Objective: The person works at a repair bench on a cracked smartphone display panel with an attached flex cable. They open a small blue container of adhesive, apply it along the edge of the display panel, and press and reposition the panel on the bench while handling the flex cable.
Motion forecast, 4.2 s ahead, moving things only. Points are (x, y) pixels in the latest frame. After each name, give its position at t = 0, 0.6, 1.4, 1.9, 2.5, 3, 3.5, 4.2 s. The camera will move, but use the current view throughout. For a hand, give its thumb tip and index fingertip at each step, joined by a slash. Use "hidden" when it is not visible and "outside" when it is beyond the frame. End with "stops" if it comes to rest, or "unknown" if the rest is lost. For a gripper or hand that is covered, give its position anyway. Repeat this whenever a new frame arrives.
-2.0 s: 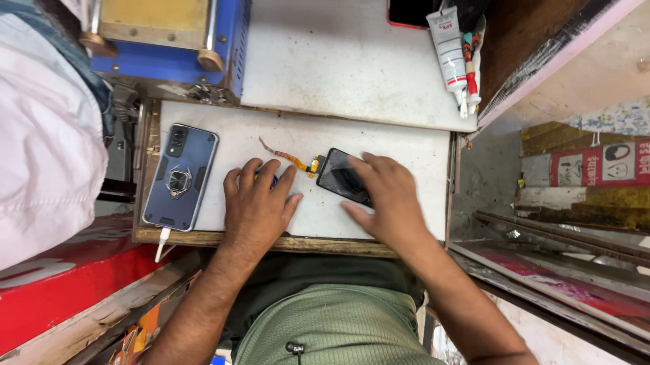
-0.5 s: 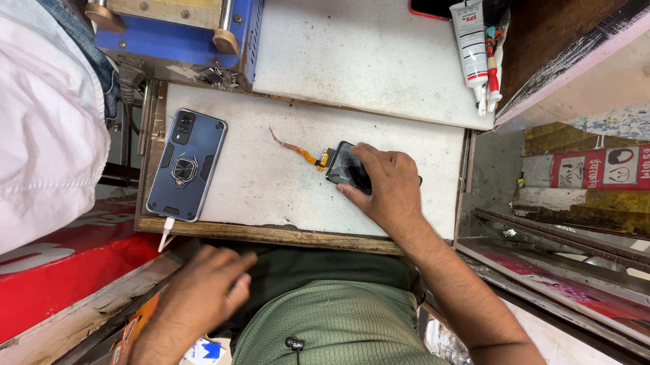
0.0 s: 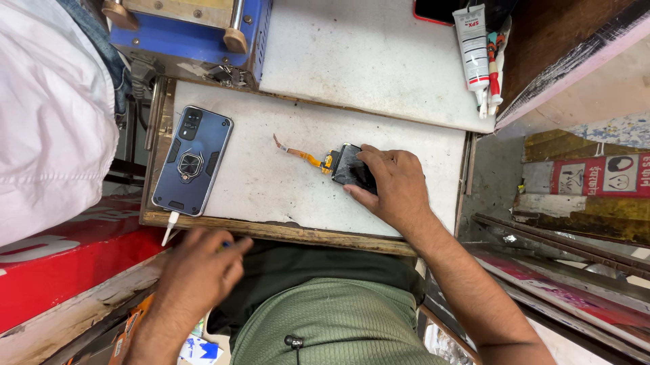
cracked black display panel with orange flex cable: (377, 176) (373, 175) (370, 175) (367, 171) stops
small round blue container with yellow label: (223, 246) (257, 316) hidden hidden hidden hidden hidden hidden
left hand: (242, 265)/(249, 239) (269, 326)/(285, 304) (225, 304)/(244, 272) (243, 340)/(269, 316) (248, 359)/(266, 340) (246, 356)/(256, 344) (241, 350)/(241, 347) (230, 335)/(218, 343)

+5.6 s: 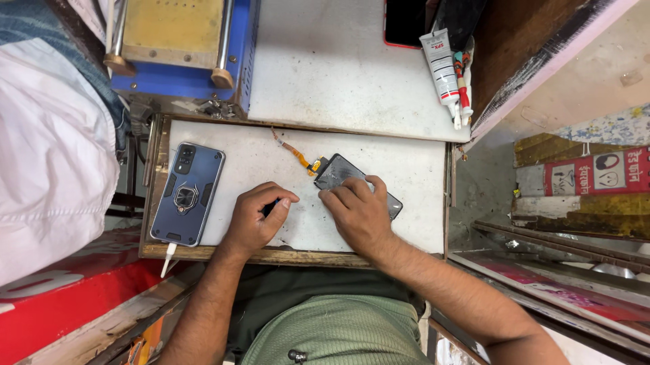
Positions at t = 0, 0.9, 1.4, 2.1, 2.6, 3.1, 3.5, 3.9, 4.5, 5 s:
cracked black display panel with orange flex cable: (359, 189) (353, 192) (347, 194) stops
small round blue container with yellow label: (269, 208) (266, 204) (291, 273) hidden hidden hidden (268, 184) (268, 183) (268, 185) hidden
left hand: (287, 201)/(294, 199) (284, 197)/(290, 196) (309, 271)/(307, 253) (263, 243)/(277, 224) (290, 212)/(304, 194) (296, 203)/(293, 170) (302, 208)/(295, 173) (302, 206)/(294, 173) (305, 205)/(296, 173) (306, 212)/(294, 174)
right hand: (331, 201)/(324, 194) (346, 215)/(354, 170) (323, 278)/(311, 310) (517, 174)/(509, 214) (400, 144)/(385, 151) (336, 167)/(327, 153) (335, 172)/(330, 154) (334, 174)/(330, 155) (333, 179)/(331, 154) (335, 181)/(337, 162)

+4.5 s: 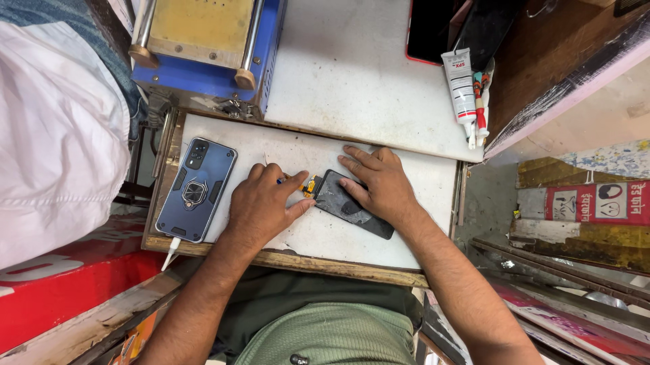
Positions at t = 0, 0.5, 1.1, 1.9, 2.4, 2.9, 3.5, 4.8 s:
small round blue container with yellow label: (276, 185) hidden hidden (286, 199) (285, 205) (281, 211) (289, 214) hidden
left hand: (311, 208)/(305, 175) (311, 216)/(303, 176) (315, 218)/(309, 189) (314, 216)/(313, 182) (313, 217)/(307, 196) (311, 232)/(309, 193) (315, 215)/(307, 200) (315, 235)/(311, 222)
right hand: (342, 184)/(342, 159) (343, 187)/(347, 168) (348, 179)/(361, 182) (348, 179)/(362, 182) (348, 180)/(361, 186) (356, 176)/(367, 186) (359, 178)/(370, 190) (343, 224)/(349, 175)

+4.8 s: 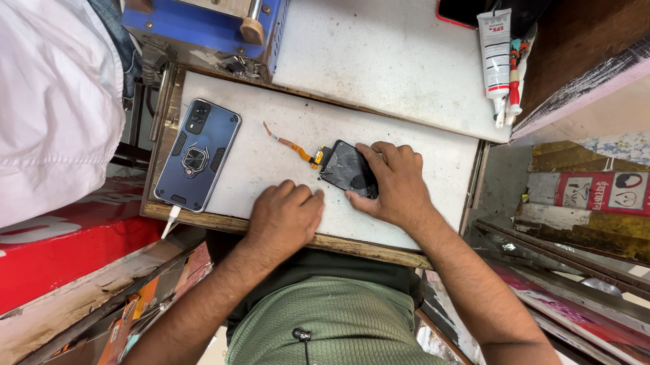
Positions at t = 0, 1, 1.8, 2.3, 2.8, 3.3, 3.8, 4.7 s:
left hand: (321, 208)/(317, 194) (318, 207)/(309, 190) (325, 181)/(352, 143) (330, 183)/(342, 141) (317, 207)/(312, 186) (328, 257)/(328, 232) (296, 203)/(296, 179) (327, 160)/(353, 143)
right hand: (350, 198)/(361, 146) (345, 195)/(362, 144) (399, 165)/(402, 162) (393, 202)/(407, 170) (355, 200)/(376, 161) (355, 201)/(379, 163) (366, 188)/(391, 150) (447, 202)/(460, 202)

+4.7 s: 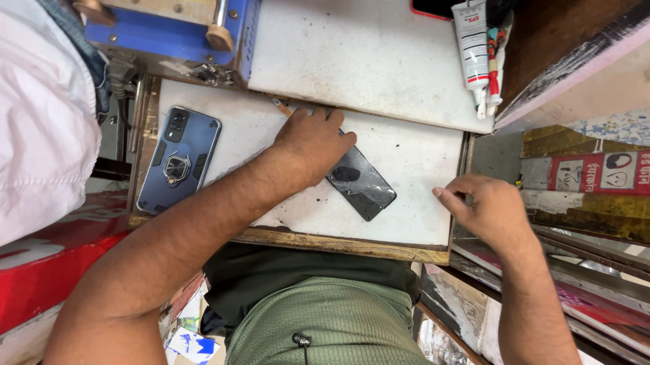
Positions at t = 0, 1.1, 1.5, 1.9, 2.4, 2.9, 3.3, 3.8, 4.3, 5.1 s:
cracked black display panel with orange flex cable: (356, 176) (357, 178) (358, 177) (346, 171) (345, 170) (346, 170) (346, 168) (354, 171) (356, 176) (359, 179)
small round blue container with yellow label: (282, 200) (282, 200) (282, 200) (289, 174) (291, 214) hidden hidden hidden hidden (256, 211)
left hand: (314, 161)/(338, 142) (318, 165)/(347, 147) (318, 165)/(348, 146) (306, 192)/(302, 158) (305, 231)/(302, 206) (327, 302)/(330, 272) (260, 243)/(261, 215) (320, 161)/(354, 141) (320, 180)/(343, 153) (324, 172)/(344, 155)
right hand: (437, 195)/(450, 195) (409, 175)/(428, 182) (451, 212)/(465, 214) (353, 209)/(378, 165) (345, 200)/(366, 161) (347, 199)/(365, 150) (355, 189)/(373, 143) (388, 161)/(381, 147) (390, 175)/(411, 176) (461, 224)/(476, 228)

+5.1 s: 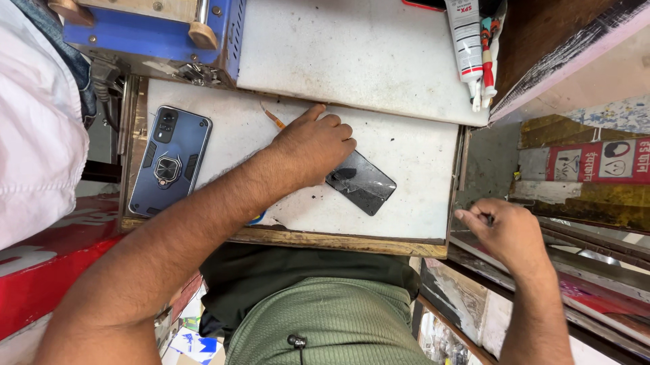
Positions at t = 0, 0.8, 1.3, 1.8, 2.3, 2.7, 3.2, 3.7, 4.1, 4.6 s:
cracked black display panel with orange flex cable: (354, 174) (349, 167) (343, 163) (339, 164) (340, 160) (339, 155) (349, 161) (353, 168) (354, 171) (348, 168)
small round blue container with yellow label: (251, 210) (252, 196) (274, 255) (296, 315) hidden hidden hidden hidden hidden (261, 209)
left hand: (319, 169)/(339, 150) (272, 214)/(271, 185) (308, 257)/(306, 228) (311, 317)/(326, 296) (383, 311)/(386, 314) (368, 295)/(362, 285) (323, 183)/(343, 129) (324, 186)/(336, 138) (325, 190)/(339, 140) (292, 212)/(285, 181)
right hand: (458, 217)/(473, 221) (361, 206)/(391, 162) (355, 200)/(383, 161) (353, 199)/(379, 159) (352, 193)/(379, 153) (360, 190)/(378, 152) (383, 173)/(381, 154) (411, 186)/(413, 181) (471, 214)/(473, 214) (570, 197)/(565, 177)

